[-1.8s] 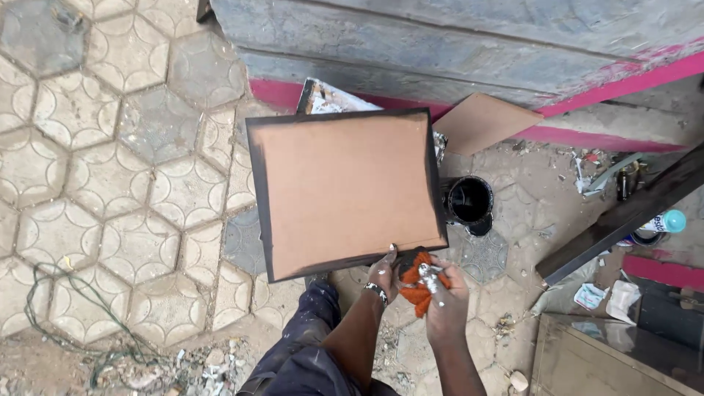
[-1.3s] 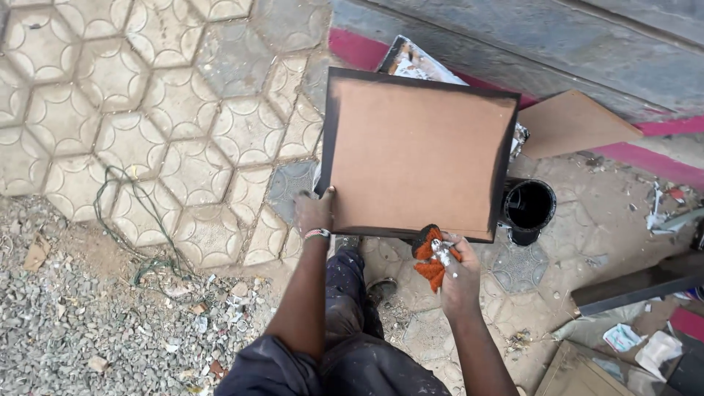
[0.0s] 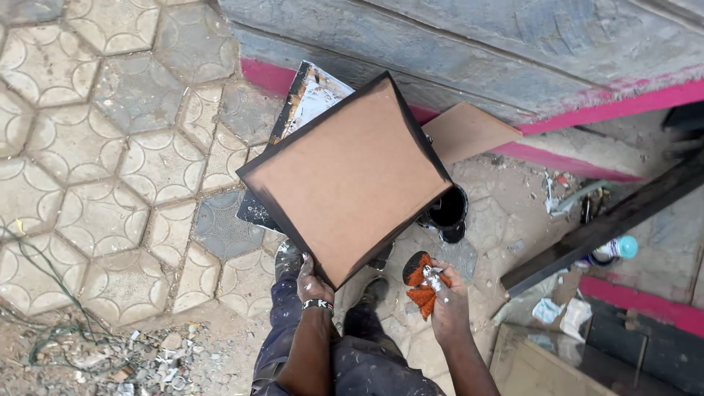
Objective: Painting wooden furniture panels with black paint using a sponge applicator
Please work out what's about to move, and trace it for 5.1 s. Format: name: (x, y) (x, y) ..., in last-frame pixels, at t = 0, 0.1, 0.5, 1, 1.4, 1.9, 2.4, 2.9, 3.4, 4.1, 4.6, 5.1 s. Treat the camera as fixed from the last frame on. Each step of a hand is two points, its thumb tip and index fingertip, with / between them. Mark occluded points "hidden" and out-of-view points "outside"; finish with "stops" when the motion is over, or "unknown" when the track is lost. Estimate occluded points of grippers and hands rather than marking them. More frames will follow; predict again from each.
wooden panel with black painted edges: (347, 179) (346, 177) (345, 179) (362, 212) (362, 212) (362, 212) (362, 212) (362, 212) (362, 212) (362, 212) (334, 184) (327, 192)
paint applicator with orange cloth: (422, 280) (425, 278) (481, 282) (490, 256) (435, 213) (431, 207) (447, 216) (449, 221) (441, 219) (467, 208) (436, 184) (474, 138)
left hand: (308, 253)/(311, 249) (314, 254)/(315, 250) (341, 258)/(341, 256) (398, 278)/(399, 286) (429, 261)/(425, 255) (432, 238)/(428, 237) (428, 230)/(429, 225) (432, 233)/(424, 223) (431, 233)/(426, 223) (434, 248)/(443, 254) (385, 185)/(374, 211) (384, 185)/(371, 210)
right hand: (426, 272)/(427, 264) (431, 271)/(428, 262) (486, 273)/(473, 263) (487, 249)/(489, 246) (434, 208)/(434, 203) (427, 209)/(434, 202) (446, 211)/(445, 209) (442, 216)/(440, 215) (435, 212)/(434, 212) (474, 206)/(466, 208) (436, 181)/(436, 174) (475, 134)/(472, 131)

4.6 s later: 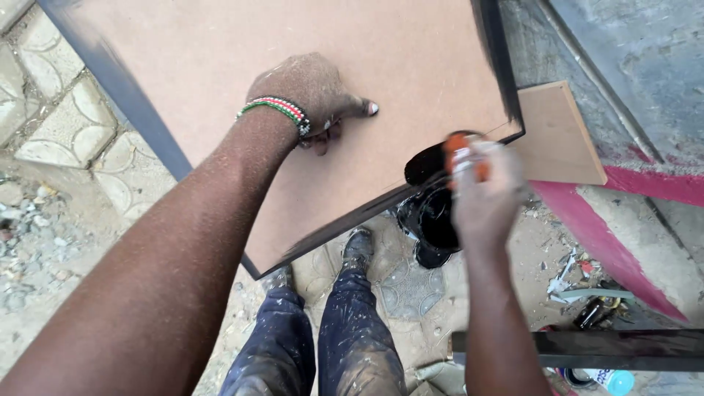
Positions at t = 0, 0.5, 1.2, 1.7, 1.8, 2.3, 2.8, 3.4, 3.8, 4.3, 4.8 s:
wooden panel with black painted edges: (303, 77) (286, 81) (297, 82) (309, 78) (311, 77) (309, 73) (314, 73) (320, 78) (310, 71) (305, 60) (322, 139)
paint applicator with orange cloth: (463, 160) (568, 122) (520, 127) (279, 248) (389, 185) (285, 240) (298, 217) (418, 179) (407, 164) (428, 211) (442, 240)
left hand: (379, 107)/(331, 140) (375, 104)/(327, 134) (374, 77)/(342, 125) (376, 72)/(338, 119) (378, 69)/(338, 119) (376, 86)/(339, 120) (383, 94)/(344, 119) (384, 92)/(352, 105) (389, 104)/(342, 119) (379, 91)/(341, 110) (401, 182)/(384, 225)
right hand: (467, 155)/(474, 142) (574, 115)/(574, 107) (542, 111)/(516, 106) (285, 264)/(269, 239) (393, 172)/(399, 182) (282, 266)/(282, 253) (300, 218)/(294, 216) (423, 174)/(424, 176) (397, 158)/(413, 152) (211, 269)/(215, 284) (438, 239)/(448, 227)

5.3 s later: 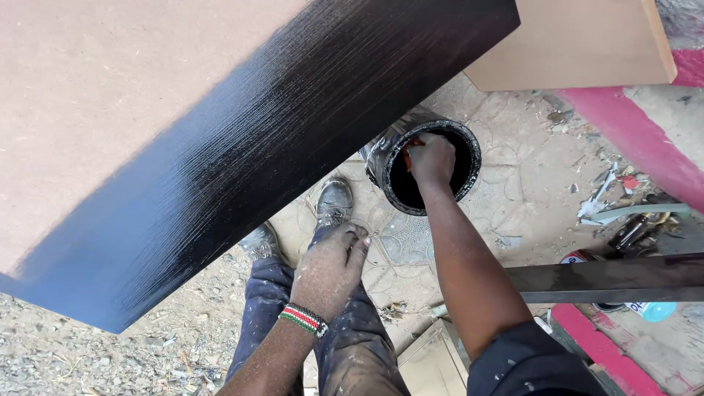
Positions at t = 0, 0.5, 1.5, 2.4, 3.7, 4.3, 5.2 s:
wooden panel with black painted edges: (176, 88) (176, 88) (176, 88) outside outside outside outside
paint applicator with orange cloth: (412, 155) (411, 157) (426, 185) (154, 163) (65, 289) outside outside
left hand: (362, 241)/(363, 241) (371, 233)/(368, 227) (386, 206)/(389, 187) outside outside outside outside
right hand: (415, 144)/(412, 138) (413, 148)/(412, 139) (426, 161)/(425, 171) (153, 160)/(138, 138) (89, 295)/(66, 284) (10, 305)/(14, 294) outside

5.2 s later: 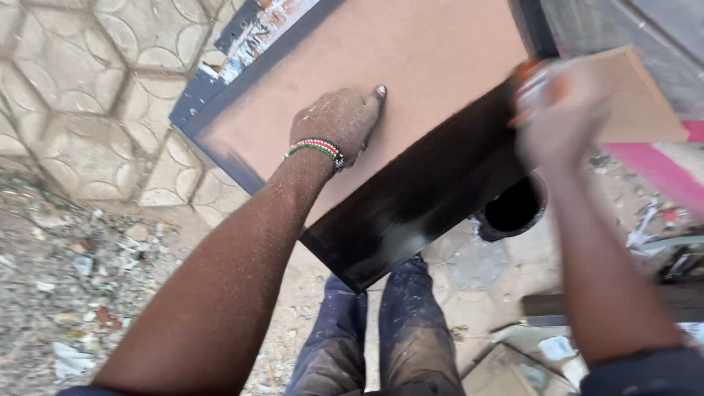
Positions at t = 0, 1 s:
wooden panel with black painted edges: (380, 110) (393, 114)
paint applicator with orange cloth: (535, 88) (387, 172)
left hand: (375, 86)/(362, 135) (380, 89)/(365, 116)
right hand: (526, 94)/(523, 87) (401, 169)/(394, 170)

